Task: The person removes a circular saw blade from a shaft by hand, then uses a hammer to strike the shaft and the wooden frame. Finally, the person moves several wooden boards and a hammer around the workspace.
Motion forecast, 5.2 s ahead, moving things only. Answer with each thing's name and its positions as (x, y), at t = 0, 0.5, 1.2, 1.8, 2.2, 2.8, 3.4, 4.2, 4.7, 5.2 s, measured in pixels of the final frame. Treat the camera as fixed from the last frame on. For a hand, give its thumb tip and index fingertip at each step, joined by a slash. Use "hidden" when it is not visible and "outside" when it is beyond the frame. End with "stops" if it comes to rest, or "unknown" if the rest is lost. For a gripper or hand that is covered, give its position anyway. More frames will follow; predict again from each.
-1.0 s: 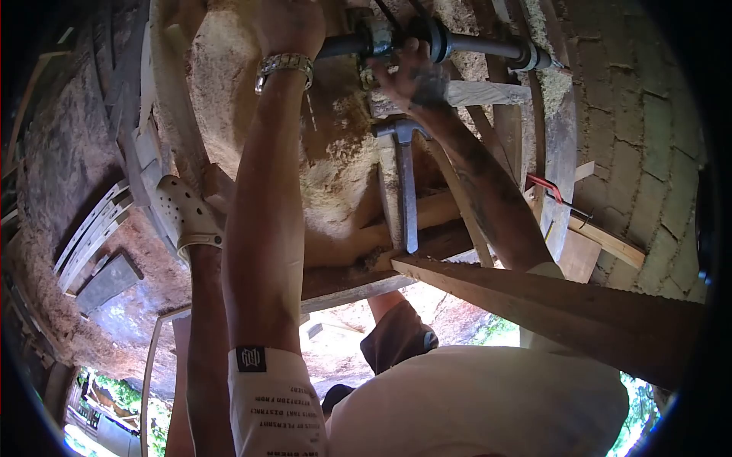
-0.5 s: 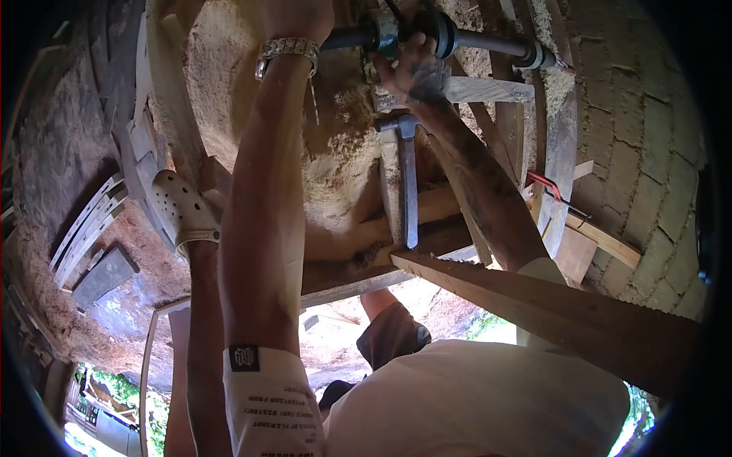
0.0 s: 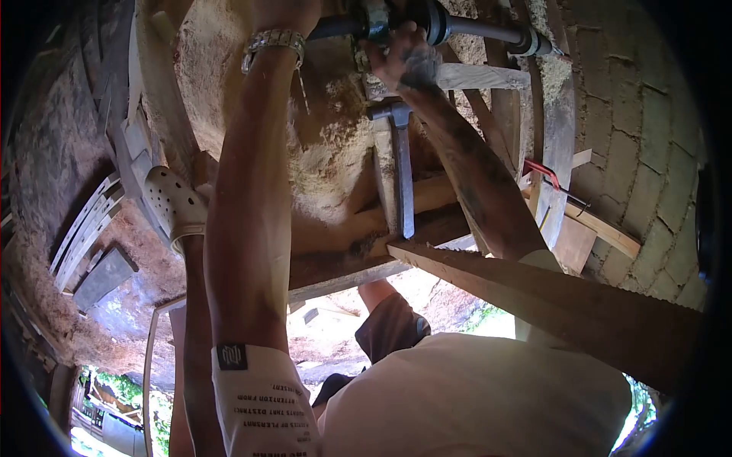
toothed circular saw blade: (301, 82) (295, 61) (290, 38) hidden hidden hidden hidden hidden hidden (296, 49)
left hand: outside outside (307, 86)/(288, 65) (302, 4)/(287, 2) (304, 2)/outside (302, 9)/(281, 2) (304, 11)/(286, 0) (306, 17)/(285, 5) (303, 19)/(282, 5) (313, 171)/(307, 141)
right hand: (372, 48)/(392, 27) (384, 39)/(401, 29) (411, 38)/(409, 41) (398, 34)/(394, 26) (407, 37)/(399, 23) (375, 38)/(391, 24) (366, 38)/(391, 40) (361, 39)/(392, 37) (422, 68)/(418, 72) (453, 172)/(454, 159)

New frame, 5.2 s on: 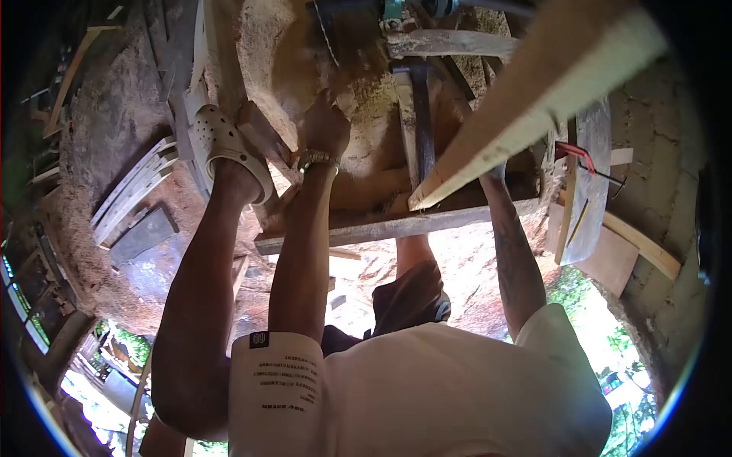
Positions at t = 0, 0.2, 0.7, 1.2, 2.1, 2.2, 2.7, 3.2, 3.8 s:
claw hammer with dark handle: (422, 114) (422, 114) (422, 114) (422, 114) (422, 114) (422, 114) (464, 121) (564, 273) (573, 220)
left hand: (336, 108)/(332, 84) (348, 132)/(345, 102) (334, 131)/(331, 112) (346, 123)/(332, 126) outside outside (333, 400)/(328, 380) (326, 326)/(322, 324) (339, 354)/(330, 339)
right hand: (473, 128)/(475, 117) (486, 140)/(481, 136) (508, 203)/(501, 206) (533, 203)/(523, 191) (490, 191)/(492, 188) (463, 182)/(469, 176) (470, 154)/(474, 143) (548, 287)/(555, 282) (567, 228)/(582, 226)

